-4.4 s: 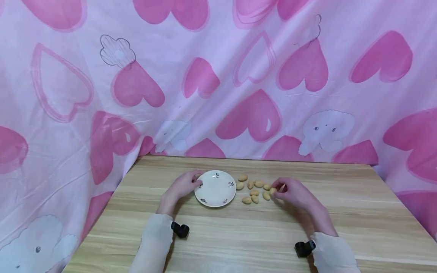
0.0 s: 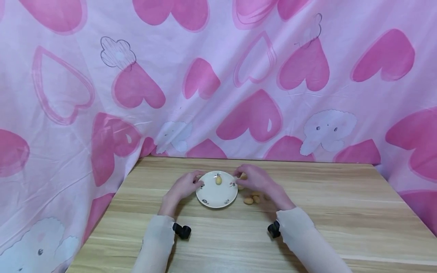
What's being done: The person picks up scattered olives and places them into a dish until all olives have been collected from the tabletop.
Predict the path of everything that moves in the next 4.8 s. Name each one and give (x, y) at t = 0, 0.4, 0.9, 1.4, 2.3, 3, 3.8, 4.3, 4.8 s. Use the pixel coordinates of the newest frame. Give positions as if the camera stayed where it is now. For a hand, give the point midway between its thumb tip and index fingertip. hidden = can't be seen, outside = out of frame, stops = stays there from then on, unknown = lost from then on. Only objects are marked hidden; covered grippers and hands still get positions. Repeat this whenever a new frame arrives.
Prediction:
yellow olive: (241, 187) (241, 187) (241, 186) (242, 185) (232, 181) (226, 182) stops
right hand: (236, 181) (240, 184) (242, 188) (243, 187) (233, 182) (226, 183) (231, 181) (238, 179) (241, 178)

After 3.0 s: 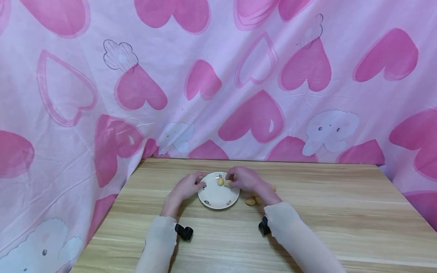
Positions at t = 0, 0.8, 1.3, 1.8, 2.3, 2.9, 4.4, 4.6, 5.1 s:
yellow olive: (245, 178) (245, 178) (245, 178) (245, 179) (245, 179) (243, 179) (231, 186) stops
right hand: (228, 184) (233, 182) (240, 180) (243, 179) (245, 180) (243, 180) (230, 189) stops

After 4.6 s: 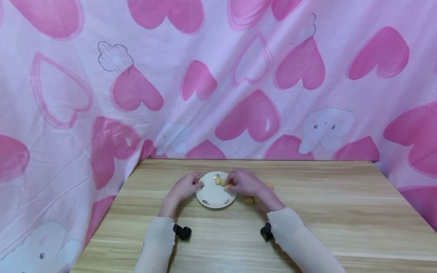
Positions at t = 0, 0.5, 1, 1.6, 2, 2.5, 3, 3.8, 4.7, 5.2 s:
yellow olive: hidden hidden hidden (251, 186) (251, 184) (251, 184) (247, 184) (229, 189) (222, 194) (222, 194)
right hand: (227, 189) (228, 188) (239, 183) (249, 182) (251, 184) (250, 186) (247, 186) (229, 191) (221, 196) (229, 190)

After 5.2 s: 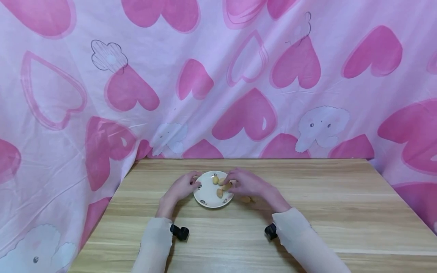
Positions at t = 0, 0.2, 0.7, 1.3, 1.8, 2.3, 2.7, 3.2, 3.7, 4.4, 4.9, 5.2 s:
yellow olive: (257, 183) (257, 183) (257, 183) (257, 183) (256, 181) (251, 181) (246, 182) (237, 186) (230, 189) (222, 193) stops
right hand: (227, 190) (232, 188) (242, 185) (254, 184) (256, 183) (251, 183) (245, 184) (237, 187) (230, 191) (222, 196) (224, 195) (230, 192)

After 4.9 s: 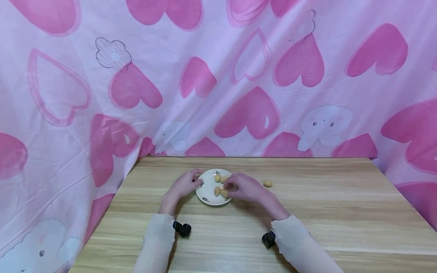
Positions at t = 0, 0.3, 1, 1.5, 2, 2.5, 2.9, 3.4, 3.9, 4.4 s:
yellow olive: (268, 184) (268, 184) (268, 184) (268, 184) (267, 183) (267, 183) (263, 182) (252, 179) (240, 178) (231, 181)
right hand: (226, 193) (233, 190) (248, 183) (263, 180) (267, 182) (268, 183) (263, 182) (251, 179) (240, 179) (231, 181)

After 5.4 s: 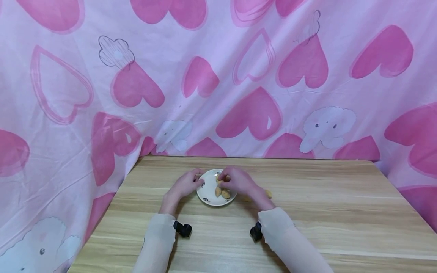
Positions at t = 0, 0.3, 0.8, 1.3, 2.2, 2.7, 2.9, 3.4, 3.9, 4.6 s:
yellow olive: (248, 198) (248, 198) (248, 198) (248, 198) (248, 198) (248, 201) (246, 200) (236, 197) (226, 195) (217, 198)
right hand: (219, 184) (218, 185) (224, 184) (234, 186) (244, 196) (247, 202) (244, 201) (234, 198) (225, 198) (215, 200)

